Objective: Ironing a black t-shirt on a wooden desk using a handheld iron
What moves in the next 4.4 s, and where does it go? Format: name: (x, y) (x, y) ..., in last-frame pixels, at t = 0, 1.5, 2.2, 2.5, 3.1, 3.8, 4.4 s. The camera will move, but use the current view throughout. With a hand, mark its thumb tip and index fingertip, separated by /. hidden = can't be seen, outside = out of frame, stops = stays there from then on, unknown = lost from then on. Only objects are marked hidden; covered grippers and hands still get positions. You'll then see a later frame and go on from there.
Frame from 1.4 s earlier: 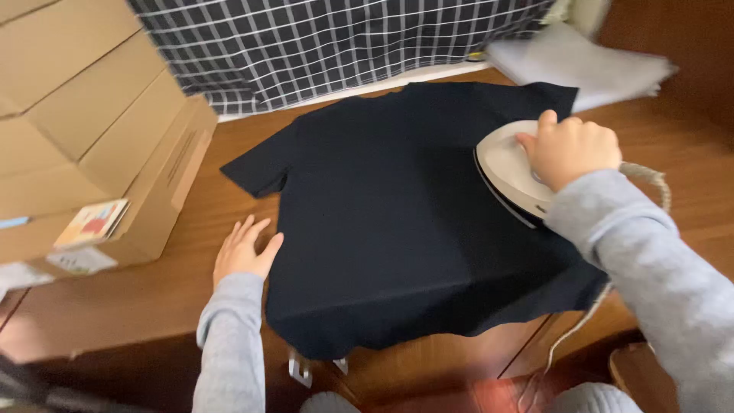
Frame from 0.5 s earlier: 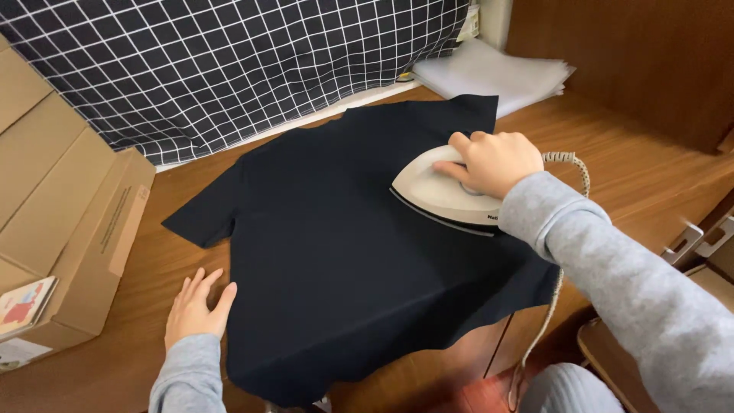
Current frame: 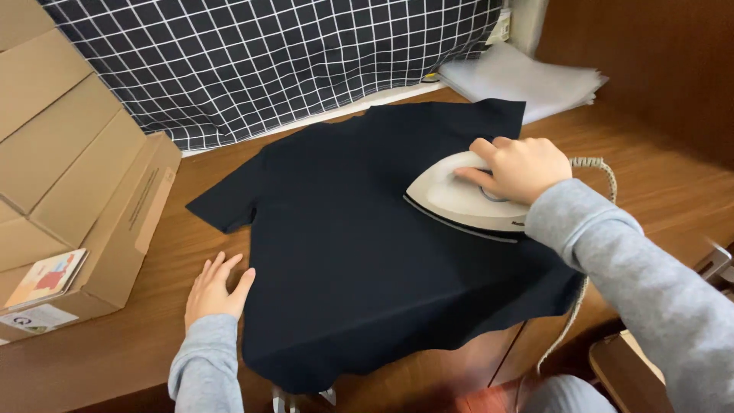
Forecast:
white corded iron: (479, 195) (488, 187) (485, 187) (480, 187) (482, 187) stops
right hand: (461, 173)/(484, 156) (472, 157)/(499, 147) (470, 160)/(496, 144) (466, 163)/(497, 149) (465, 163)/(499, 150) (472, 151)/(510, 144) (469, 153)/(504, 146)

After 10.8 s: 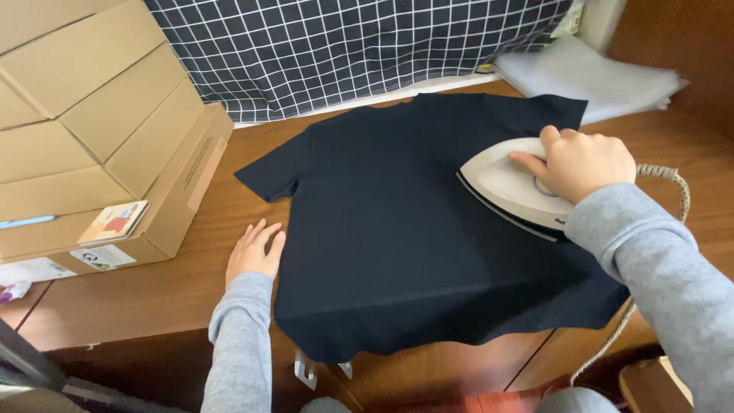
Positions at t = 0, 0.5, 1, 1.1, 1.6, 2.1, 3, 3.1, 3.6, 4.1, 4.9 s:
white corded iron: (529, 186) (526, 191) (532, 188) (528, 191) (532, 188) (534, 188) (534, 187) (544, 186) (535, 185) stops
right hand: (514, 157)/(557, 153) (510, 164)/(554, 156) (518, 159)/(560, 156) (514, 164)/(557, 158) (519, 161)/(564, 157) (518, 158)/(564, 159) (520, 156)/(565, 151) (536, 150)/(578, 151) (519, 154)/(564, 150) (528, 153)/(567, 149) (519, 163)/(564, 154)

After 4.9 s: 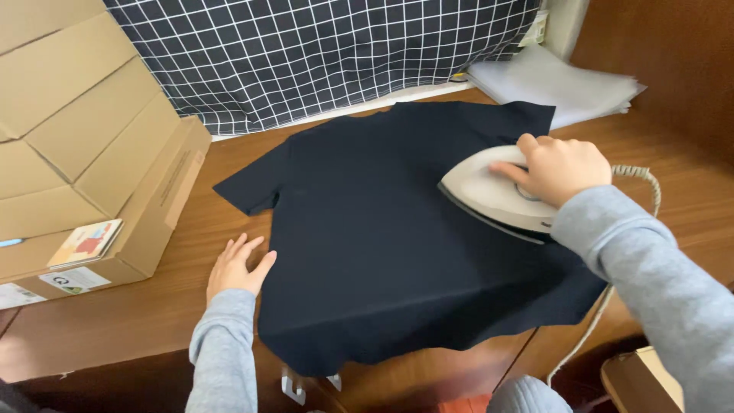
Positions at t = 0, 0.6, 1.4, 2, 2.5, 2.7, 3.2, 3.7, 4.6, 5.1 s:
right hand: (492, 168)/(534, 159) (492, 177)/(535, 166) (501, 153)/(542, 153) (499, 155)/(540, 155) (497, 156)/(541, 155) (490, 174)/(534, 166) (491, 176)/(535, 165) (489, 166)/(531, 161) (493, 156)/(535, 152) (484, 168)/(529, 160)

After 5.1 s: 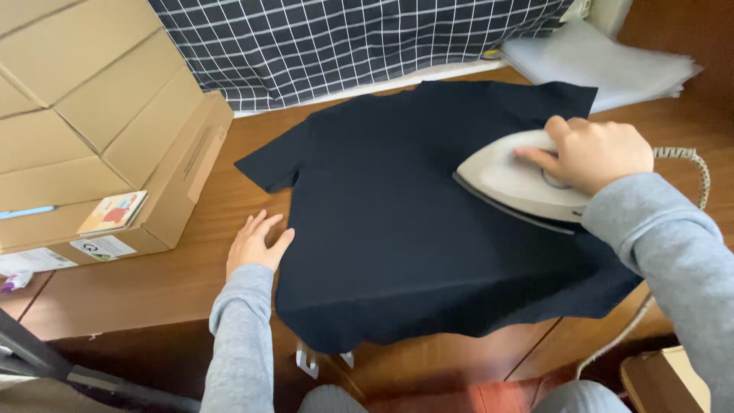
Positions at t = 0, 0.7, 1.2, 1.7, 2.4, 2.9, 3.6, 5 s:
white corded iron: (532, 180) (534, 180) (549, 178) (605, 224) (550, 180) (547, 180) (539, 179) (521, 186)
left hand: (291, 230)/(282, 217) (292, 230)/(283, 217) (291, 231)/(282, 217) (293, 229)/(283, 214) (293, 229)/(284, 215) (291, 230)/(282, 215) (273, 220)/(281, 215) (283, 227)/(286, 216)
right hand: (517, 153)/(567, 146) (521, 152)/(567, 142) (532, 145)/(578, 141) (631, 208)/(600, 180) (552, 136)/(570, 147) (538, 139)/(579, 138) (517, 145)/(564, 140) (506, 163)/(543, 145)

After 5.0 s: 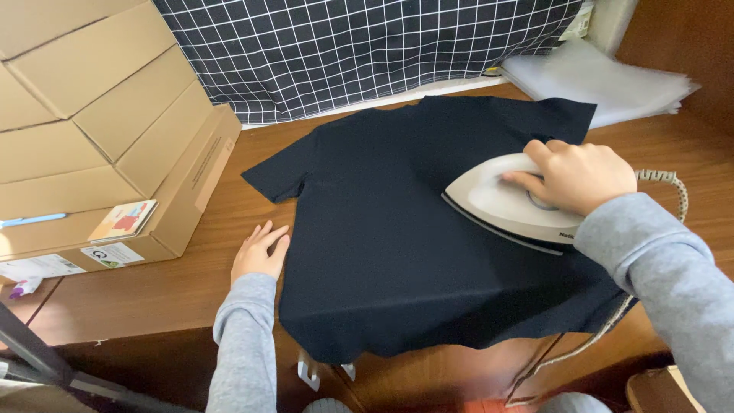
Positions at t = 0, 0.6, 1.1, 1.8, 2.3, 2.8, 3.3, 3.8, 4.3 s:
white corded iron: (521, 201) (519, 200) (524, 195) (524, 196) (530, 196) (540, 193) (536, 194) stops
right hand: (505, 178)/(542, 160) (507, 176)/(542, 158) (511, 167)/(549, 158) (508, 166)/(544, 158) (516, 165)/(553, 157) (528, 159)/(567, 153) (523, 160)/(561, 156) (518, 173)/(553, 158) (522, 171)/(556, 158)

